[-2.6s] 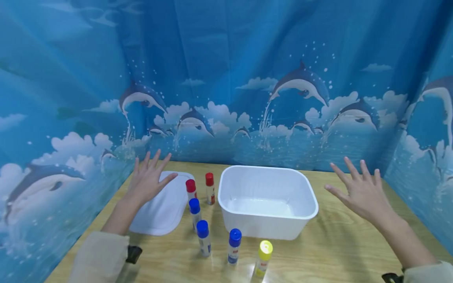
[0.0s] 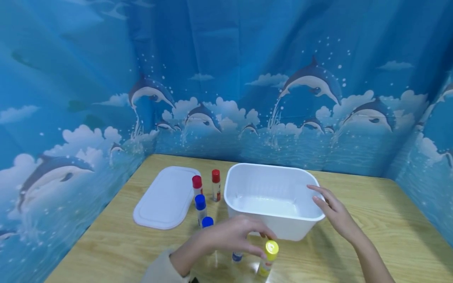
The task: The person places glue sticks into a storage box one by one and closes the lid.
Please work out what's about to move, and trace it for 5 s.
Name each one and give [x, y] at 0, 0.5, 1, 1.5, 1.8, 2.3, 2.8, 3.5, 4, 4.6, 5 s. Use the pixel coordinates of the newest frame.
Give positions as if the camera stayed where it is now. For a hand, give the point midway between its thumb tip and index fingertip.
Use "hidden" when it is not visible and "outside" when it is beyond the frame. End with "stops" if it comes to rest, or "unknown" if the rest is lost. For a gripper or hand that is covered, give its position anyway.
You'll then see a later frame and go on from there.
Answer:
yellow-capped glue stick: [268, 259] [268, 259] [269, 259] [272, 250] [274, 244] [280, 232] [286, 217] [302, 190] [314, 187] [320, 195] [319, 197]
left hand: [272, 251] [274, 252] [275, 250] [277, 239] [279, 231] [286, 217] [293, 199] [310, 167] [323, 163] [330, 177] [327, 182]

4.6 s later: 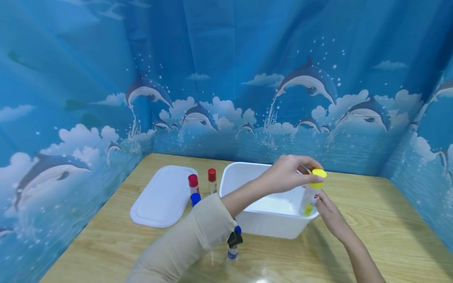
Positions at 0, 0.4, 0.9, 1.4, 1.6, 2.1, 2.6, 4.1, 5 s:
yellow-capped glue stick: [313, 193] [312, 195] [307, 199] [296, 201] [292, 201] [286, 207] [284, 209] stops
left hand: [322, 175] [320, 180] [314, 187] [305, 191] [299, 191] [292, 199] [289, 204] [281, 188] [243, 223]

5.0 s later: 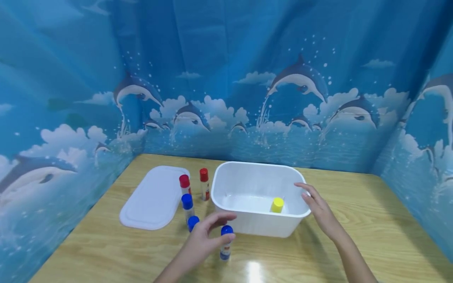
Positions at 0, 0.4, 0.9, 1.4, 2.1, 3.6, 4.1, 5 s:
blue-capped glue stick: [226, 244] [226, 244] [226, 243] [227, 244] [242, 231] [266, 185] [263, 192] [264, 201]
left hand: [235, 223] [234, 230] [230, 230] [232, 232] [249, 213] [274, 166] [271, 176] [271, 191]

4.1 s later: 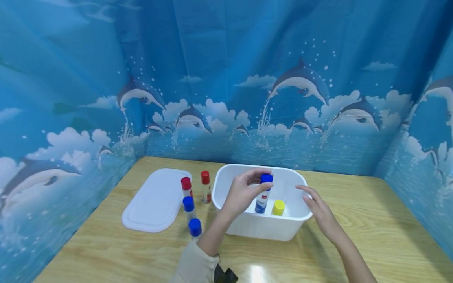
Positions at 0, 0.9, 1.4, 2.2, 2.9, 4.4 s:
blue-capped glue stick: [263, 194] [265, 203] [265, 208] stops
left hand: [271, 178] [272, 193] [271, 201] [273, 206] [275, 205] [206, 210]

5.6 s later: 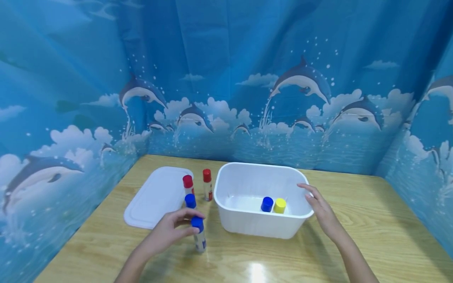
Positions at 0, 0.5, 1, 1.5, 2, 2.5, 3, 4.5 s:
blue-capped glue stick: [200, 235] [203, 231] [214, 223] [221, 212] [230, 195] [241, 179] [249, 180] [252, 203]
left hand: [201, 220] [206, 215] [217, 206] [224, 194] [233, 176] [244, 157] [252, 160] [259, 197]

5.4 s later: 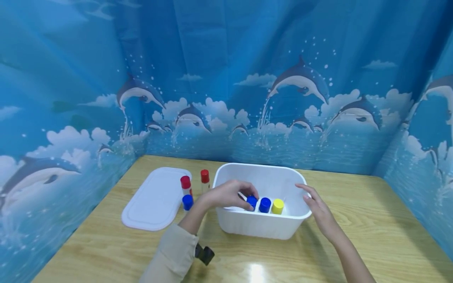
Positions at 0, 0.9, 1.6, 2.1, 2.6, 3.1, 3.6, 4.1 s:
blue-capped glue stick: [188, 203] [188, 203] [188, 203] [188, 203] [190, 213] [190, 213] [189, 207] [190, 191]
left hand: [256, 205] [256, 189] [203, 180] [185, 198] [189, 199] [189, 199] [187, 191] [189, 173]

